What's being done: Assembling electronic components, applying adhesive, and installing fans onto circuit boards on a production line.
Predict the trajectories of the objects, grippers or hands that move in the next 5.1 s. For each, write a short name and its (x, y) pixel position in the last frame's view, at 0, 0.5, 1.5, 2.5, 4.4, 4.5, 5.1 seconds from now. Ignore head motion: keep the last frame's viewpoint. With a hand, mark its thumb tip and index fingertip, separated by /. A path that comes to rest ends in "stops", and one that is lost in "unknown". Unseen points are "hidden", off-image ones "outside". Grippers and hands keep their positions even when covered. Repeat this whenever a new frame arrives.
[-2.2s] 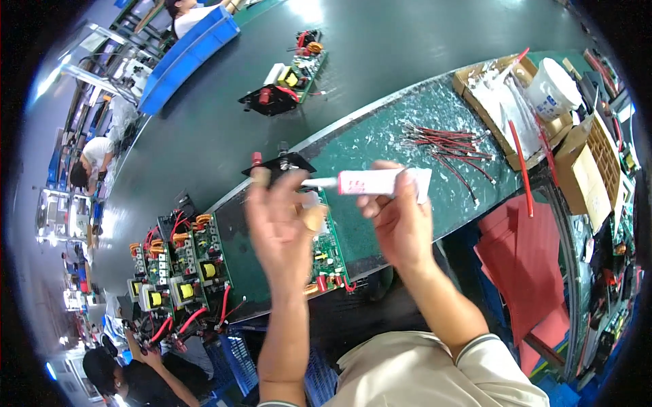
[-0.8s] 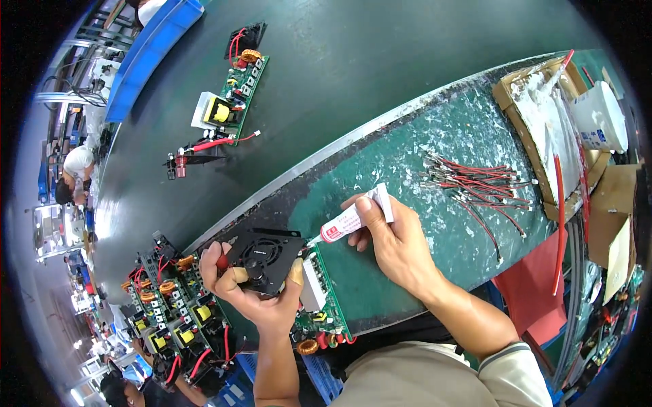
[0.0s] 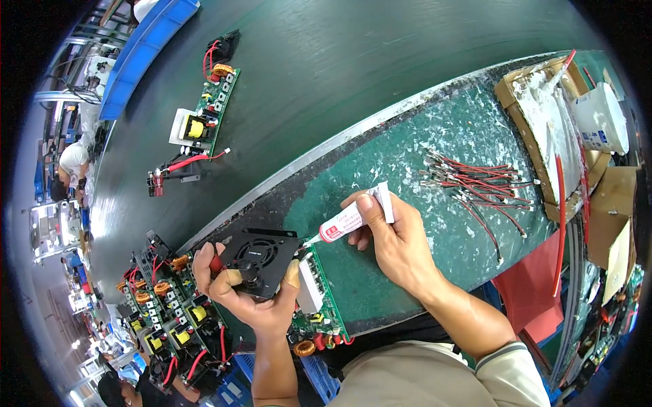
white adhesive tube: (351, 217) (357, 230) (483, 120) stops
black fan panel: (257, 260) (263, 253) (268, 228) (268, 228) (268, 228) (268, 228) (259, 215)
black vented socket panel: hidden hidden hidden hidden hidden (358, 362) (368, 295)
green circuit board assembly: (202, 119) (202, 119) (179, 148) (179, 110) hidden hidden hidden
left hand: (288, 262)/(238, 270) (296, 256)/(239, 262) (167, 164)/(151, 171) (128, 190)/(123, 177) (97, 235)/(111, 197) (78, 258)/(83, 237) (252, 230)/(227, 173)
right hand: (360, 196)/(344, 208) (359, 219)/(347, 219) (423, 258)/(420, 246) (364, 145)/(341, 136) (338, 391)/(315, 341) (311, 392)/(288, 375) (390, 290)/(401, 269)

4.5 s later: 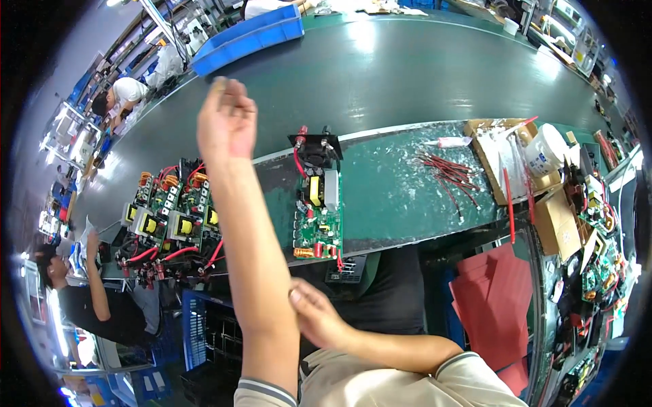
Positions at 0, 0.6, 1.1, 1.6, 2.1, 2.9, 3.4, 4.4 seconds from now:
black fan panel: (316, 149) (315, 147) (266, 150) (248, 207) stops
black vented socket panel: (346, 270) (349, 278) (435, 214) (373, 156) stops
red and black connector wire: hidden hidden hidden hidden hidden (494, 125) (405, 179) (358, 222)
left hand: (221, 81)/(223, 81) (312, 149)/(309, 120) (247, 141)/(249, 138) (283, 286)/(267, 270) (357, 329)/(362, 312) (376, 319)/(388, 305) (361, 233)/(354, 210) (306, 248)/(299, 237)
right hand: (294, 289)/(274, 279) (372, 266)/(383, 257) (438, 213)/(446, 211) (450, 166)/(453, 150) (464, 156)/(465, 154) (483, 132)/(481, 133) (409, 189)/(408, 190) (347, 231)/(344, 224)

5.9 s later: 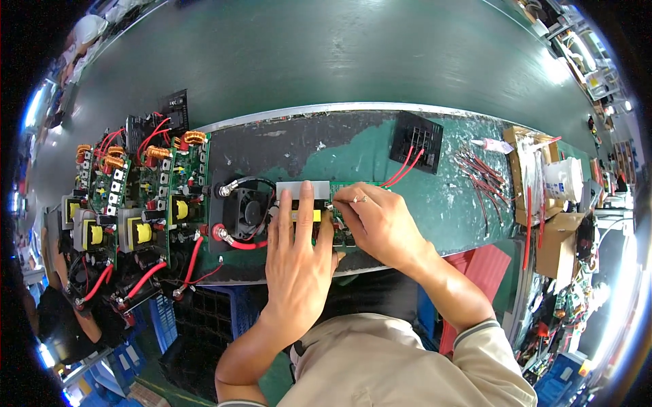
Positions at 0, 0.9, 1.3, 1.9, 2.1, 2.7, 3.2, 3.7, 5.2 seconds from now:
black vented socket panel: (417, 142) (417, 142) (417, 142) (412, 138) (410, 126) (436, 173) (434, 163) (437, 187) (477, 222)
red and black connector wire: (346, 201) (348, 195) (379, 213) (332, 214) (334, 219) (368, 218) (364, 205) (364, 206) (369, 231)
left hand: (331, 255)/(329, 213) (342, 203)/(349, 177) (370, 223)/(380, 210) (345, 210)/(347, 195) (347, 217)/(351, 203) (385, 210)/(391, 197) (378, 202)/(385, 190) (367, 203)/(382, 192) (364, 227)/(383, 213)
right hand: (343, 207)/(343, 200) (364, 204)/(365, 196) (396, 219)/(394, 217) (428, 159)/(425, 106) (428, 148)/(429, 112) (420, 192)/(442, 178) (410, 187)/(409, 180) (405, 213)/(411, 188) (386, 220)/(378, 230)

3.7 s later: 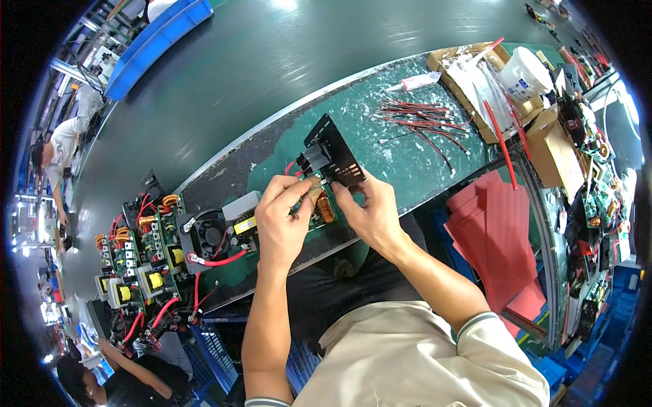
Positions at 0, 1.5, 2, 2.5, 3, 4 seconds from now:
black vented socket panel: (331, 152) (343, 163) (343, 163) (324, 150) (315, 132) (314, 135)
red and black connector wire: (304, 198) (311, 218) (315, 182) (309, 172) (305, 163) hidden
left hand: (304, 195)/(309, 180) (304, 216)/(311, 197) (315, 198)/(319, 185) (310, 178)/(308, 167) (299, 170)/(301, 157) (300, 176)/(298, 152)
right hand: (338, 188)/(336, 163) (320, 202)/(321, 214) (371, 204)/(390, 186) (337, 172)/(340, 141) (325, 163)/(324, 139) (325, 161)/(330, 146)

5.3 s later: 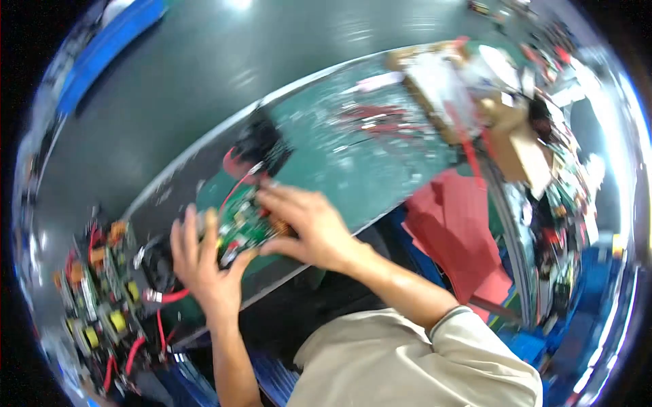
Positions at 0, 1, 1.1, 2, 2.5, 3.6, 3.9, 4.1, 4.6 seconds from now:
long red brush: (465, 142) (489, 120) (489, 120) (486, 128) (417, 229) (331, 288) (334, 291) (329, 294) (319, 285)
left hand: (251, 250)/(213, 211) (259, 275)/(224, 251) (310, 312)/(311, 286) (342, 329)/(334, 307) (267, 251)/(222, 216) (284, 240)/(208, 210) unknown
right hand: (272, 244)/(267, 192) (464, 102)/(463, 100) (465, 104)/(462, 103) (463, 111)/(462, 104) (361, 217)/(354, 197) (295, 244)/(281, 243) (321, 230)/(309, 231) (308, 244)/(288, 240) (286, 239)/(271, 237)

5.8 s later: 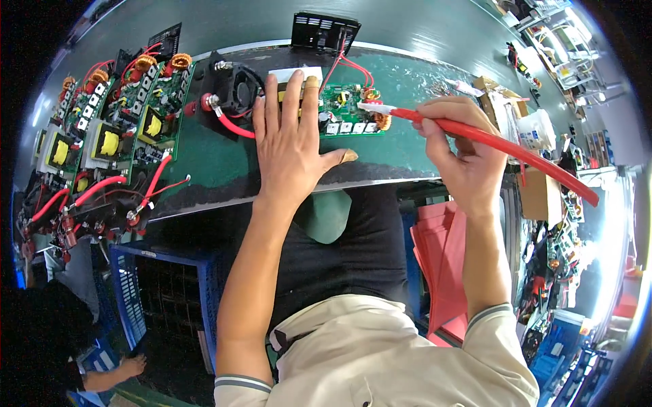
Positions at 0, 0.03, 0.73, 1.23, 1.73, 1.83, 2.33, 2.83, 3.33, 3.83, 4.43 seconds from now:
green circuit board assembly: (332, 107) (332, 107) (326, 72) outside outside stops
black fan panel: (232, 90) (232, 90) (219, 47) outside (175, 3) stops
long red brush: (491, 139) (501, 144) (496, 169) (516, 162) stops
green circuit board assembly: (521, 64) (521, 64) (521, 64) (521, 64) (521, 64) (521, 64) (506, 59) (507, 60) (481, 12) (334, 110) (336, 119)
left hand: (348, 153)/(317, 79) (349, 152)/(318, 77) (213, 23)/(208, 2) outside (335, 53)/(327, 32) (329, 54)/(319, 33) (325, 59)/(313, 37) (324, 66)/(320, 46) (322, 45)/(316, 44) (273, 47)/(259, 54) (265, 31)/(235, 30)
right hand: (429, 126)/(424, 113) (442, 126)/(436, 112) (504, 161)/(501, 145) (516, 177)/(521, 155) (466, 35)/(467, 24) (464, 34)/(467, 19) (491, 53)/(499, 53) (498, 58)/(498, 58) (505, 31)/(499, 22) (415, 180)/(406, 154) (413, 190)/(409, 170)

